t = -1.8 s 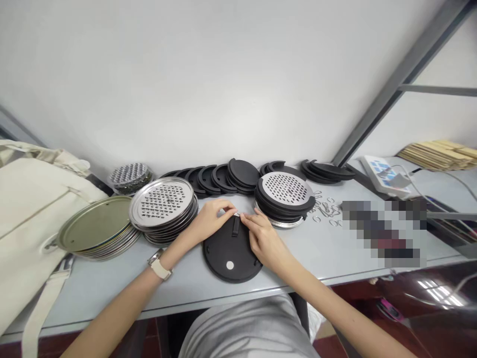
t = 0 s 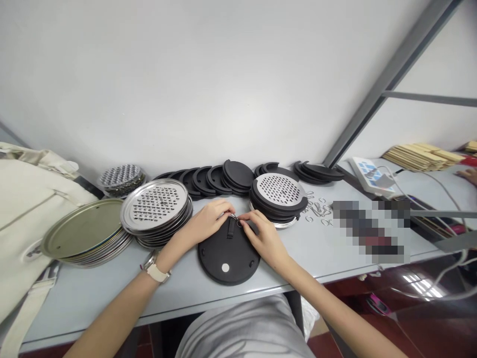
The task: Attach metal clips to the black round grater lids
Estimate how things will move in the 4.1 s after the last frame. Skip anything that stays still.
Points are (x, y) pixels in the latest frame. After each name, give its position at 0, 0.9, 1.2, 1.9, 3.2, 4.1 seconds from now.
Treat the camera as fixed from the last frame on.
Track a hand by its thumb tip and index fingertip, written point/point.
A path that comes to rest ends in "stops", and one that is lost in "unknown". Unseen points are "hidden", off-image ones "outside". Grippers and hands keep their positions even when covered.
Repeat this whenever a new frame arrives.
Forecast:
black round lid with silver grater face: (229, 251) (229, 250) (229, 250) (229, 249) (230, 251) (227, 260)
left hand: (231, 213)/(237, 217) (228, 216)/(232, 221) (229, 217)/(232, 222) (229, 216)/(235, 220) (234, 222)/(237, 228) (227, 214)/(233, 215)
right hand: (245, 222)/(238, 222) (245, 222)/(240, 224) (245, 223)/(240, 227) (245, 221)/(240, 224) (248, 227)/(238, 221) (230, 312)/(226, 241)

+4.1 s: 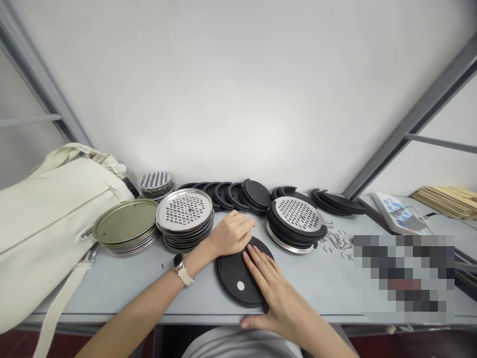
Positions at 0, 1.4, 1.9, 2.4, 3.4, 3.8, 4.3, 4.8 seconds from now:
black round lid with silver grater face: (244, 272) (316, 202) (306, 209) (300, 212) (301, 211) (300, 211) (295, 204) (300, 209)
left hand: (249, 228)/(254, 230) (245, 222)/(251, 225) (248, 225)/(253, 228) (249, 228)/(254, 231) (251, 231)/(257, 233) (299, 237)/(309, 219) (298, 223)/(303, 208) (305, 232)/(311, 216)
right hand: (244, 327)/(244, 254) (341, 193)/(332, 202) (325, 198)/(317, 206) (318, 207)/(317, 204) (317, 203)/(326, 196) (328, 199)/(327, 200) (335, 194)/(323, 200) (356, 206)/(353, 201)

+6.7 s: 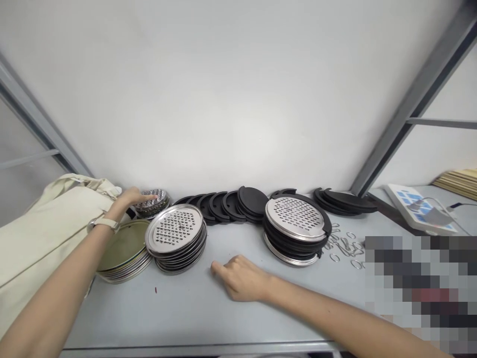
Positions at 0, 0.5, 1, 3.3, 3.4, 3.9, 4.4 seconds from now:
flat perforated metal disc: hidden hidden (158, 181) (292, 271) (296, 273) (261, 288) (247, 296)
green-gold round metal tray: (123, 246) (123, 246) (123, 246) (183, 280) (221, 299) (242, 294) (244, 295)
right hand: (230, 282)/(216, 274) (231, 280)/(215, 272) (225, 271)/(217, 264) (320, 275)/(303, 266) (325, 275)/(308, 266) (279, 284)/(290, 303) (271, 286)/(279, 304)

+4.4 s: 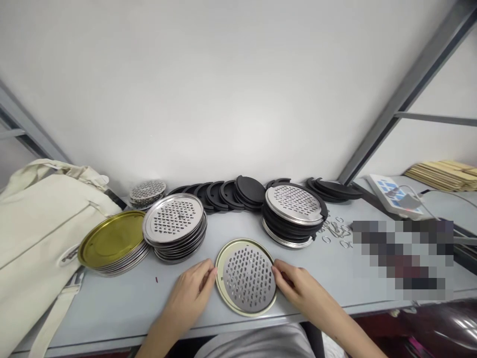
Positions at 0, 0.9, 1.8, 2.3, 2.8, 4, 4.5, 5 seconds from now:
flat perforated metal disc: (249, 278) (247, 276) (247, 276) (248, 275) (245, 269) stops
left hand: (215, 270)/(208, 285) (223, 282)/(218, 263) (230, 286)/(226, 256) (256, 310)/(239, 247) (256, 312)/(233, 244) (259, 316)/(230, 245) (259, 320)/(224, 241) (228, 264)/(233, 248)
right hand: (272, 268)/(279, 283) (273, 263)/(264, 265) (272, 263)/(260, 253) (270, 252)/(263, 255) (261, 255)/(256, 241) (259, 247)/(256, 249) (262, 251)/(253, 248) (260, 261)/(253, 248)

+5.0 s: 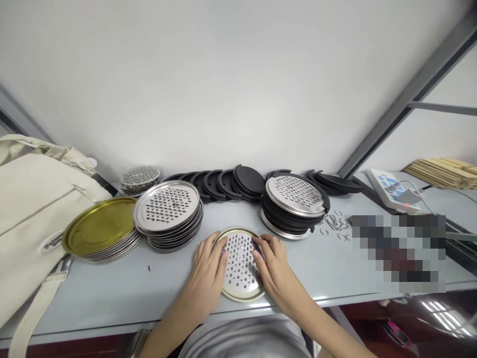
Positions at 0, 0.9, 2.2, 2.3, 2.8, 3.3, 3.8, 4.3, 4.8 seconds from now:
flat perforated metal disc: (241, 263) (240, 266) (243, 269) (243, 269) (244, 276) (245, 275) (245, 279) stops
green-gold round metal tray: (241, 265) (240, 267) (243, 270) (243, 270) (244, 277) (245, 276) (245, 281) stops
left hand: (224, 255)/(229, 239) (230, 255)/(230, 240) (239, 253)/(239, 237) (238, 253)/(237, 235) (233, 246)/(237, 246) (234, 244)/(237, 245) (235, 247)/(239, 247) stops
right hand: (257, 253)/(250, 239) (252, 254)/(248, 241) (250, 253)/(243, 238) (251, 252)/(244, 239) (251, 242)/(251, 245) (254, 242)/(251, 248) (253, 244)/(248, 251) (253, 244)/(249, 250) (257, 238)/(250, 246)

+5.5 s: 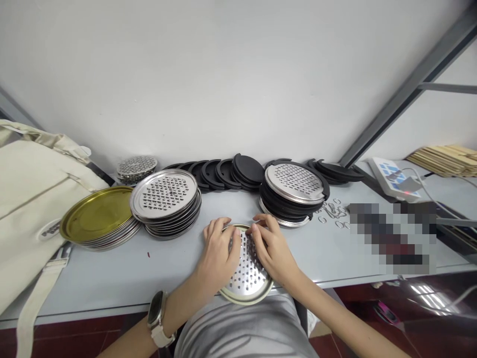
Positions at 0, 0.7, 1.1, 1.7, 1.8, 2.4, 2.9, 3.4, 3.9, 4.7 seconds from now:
flat perforated metal disc: (244, 265) (244, 265) (244, 265) (240, 258) (239, 258) (237, 257) (236, 254) (235, 247) stops
green-gold round metal tray: (244, 266) (244, 266) (244, 266) (240, 259) (239, 259) (237, 258) (236, 256) (235, 249) stops
left hand: (235, 231)/(241, 235) (237, 230)/(241, 240) (239, 231)/(243, 239) (222, 231)/(235, 229) (220, 231)/(233, 229) (210, 235)/(213, 236) (209, 234)/(212, 237) (205, 235)/(208, 233) (169, 214)/(165, 224) (148, 190)/(152, 186)
right hand: (255, 228)/(246, 235) (251, 231)/(246, 240) (251, 230)/(249, 239) (256, 232)/(252, 237) (259, 239)/(255, 242) (270, 245)/(262, 245) (249, 288)/(230, 268) (274, 241)/(274, 241) (276, 242)/(276, 245) (289, 249)/(286, 257)

